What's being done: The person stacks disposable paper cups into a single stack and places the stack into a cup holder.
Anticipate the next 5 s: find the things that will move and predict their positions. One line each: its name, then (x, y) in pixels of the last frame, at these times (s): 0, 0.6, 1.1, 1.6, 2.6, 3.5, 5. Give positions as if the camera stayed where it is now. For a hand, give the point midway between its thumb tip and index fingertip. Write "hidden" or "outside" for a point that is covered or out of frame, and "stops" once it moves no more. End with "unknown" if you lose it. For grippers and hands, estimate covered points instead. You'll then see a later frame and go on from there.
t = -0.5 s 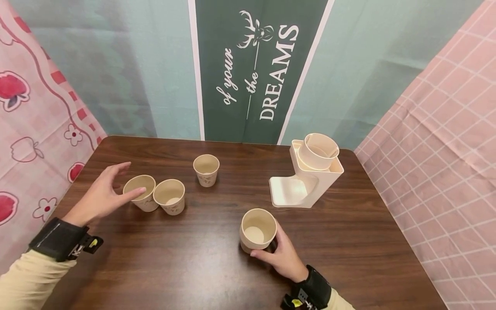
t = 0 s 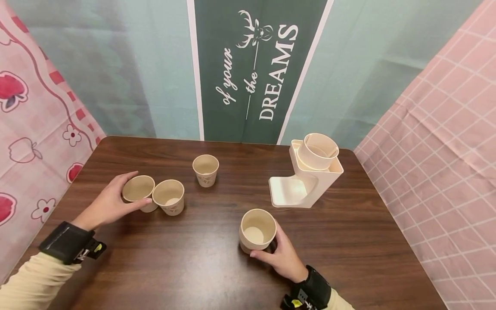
beige paper cup: (140, 192) (141, 192) (141, 192) (134, 188) (127, 182) (155, 188) (215, 193)
left hand: (143, 188) (145, 188) (145, 190) (139, 184) (131, 179) (164, 185) (227, 191)

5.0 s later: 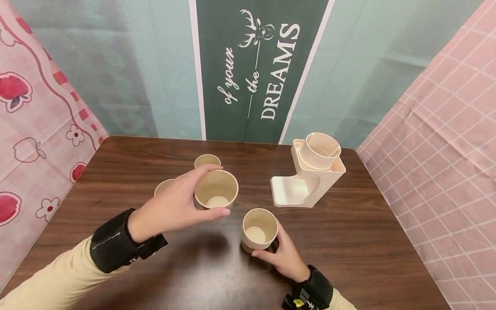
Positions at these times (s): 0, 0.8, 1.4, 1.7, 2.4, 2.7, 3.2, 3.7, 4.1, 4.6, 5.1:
beige paper cup: (216, 192) (261, 203) (266, 215) (264, 219) (261, 228) stops
left hand: (228, 190) (276, 205) (279, 216) (278, 220) (273, 229) (272, 229) (272, 230) (272, 229) (267, 222) (249, 218) (217, 220)

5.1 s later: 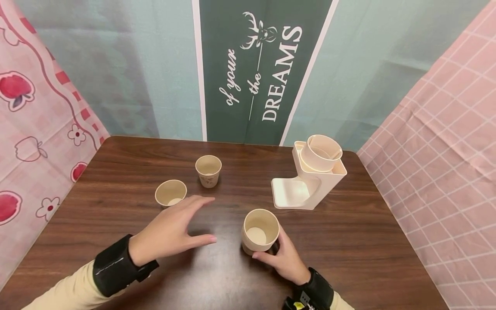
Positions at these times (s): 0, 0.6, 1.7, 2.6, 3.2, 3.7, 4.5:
beige paper cup: (171, 193) (171, 193) (174, 197) (174, 196) (173, 191) (174, 187) (182, 182)
left hand: (218, 221) (186, 209) (184, 195) (182, 193) (183, 187) (186, 183) (199, 176)

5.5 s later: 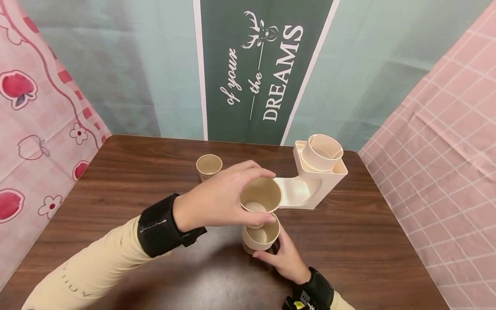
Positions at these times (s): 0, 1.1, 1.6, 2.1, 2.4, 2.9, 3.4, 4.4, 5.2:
beige paper cup: (260, 199) (267, 220) (263, 226) stops
left hand: (279, 199) (284, 222) (280, 228) (280, 231) (279, 232) (278, 233) (271, 229) (220, 207) (216, 170)

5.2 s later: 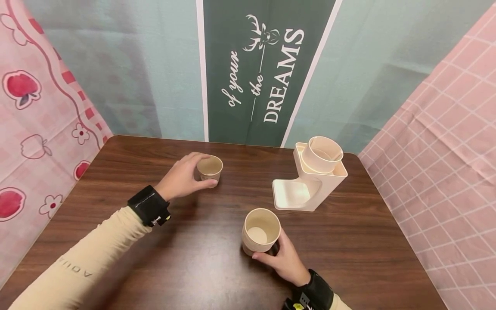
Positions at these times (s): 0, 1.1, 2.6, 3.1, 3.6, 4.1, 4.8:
beige paper cup: (210, 171) (211, 170) (197, 186) (188, 190) (194, 193) (217, 194) (256, 198)
left hand: (217, 171) (219, 164) (208, 182) (199, 189) (208, 195) (233, 197) (273, 200)

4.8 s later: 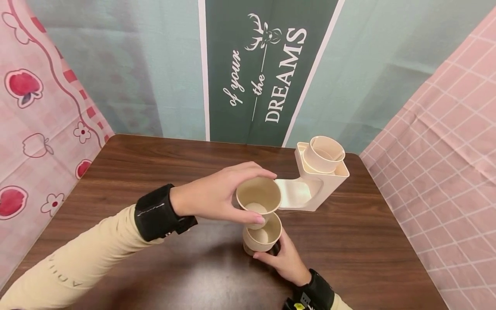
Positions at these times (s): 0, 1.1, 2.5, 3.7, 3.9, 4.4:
beige paper cup: (258, 199) (267, 225) (264, 228) (263, 226) (266, 222) (296, 184)
stack of beige paper cups: (260, 246) (260, 246) hidden (260, 245) (261, 241) (284, 203)
left hand: (275, 200) (282, 227) (273, 233) (260, 237) (262, 232) (286, 196)
right hand: (263, 237) (262, 239) (264, 236) (273, 235) (276, 231) (300, 199)

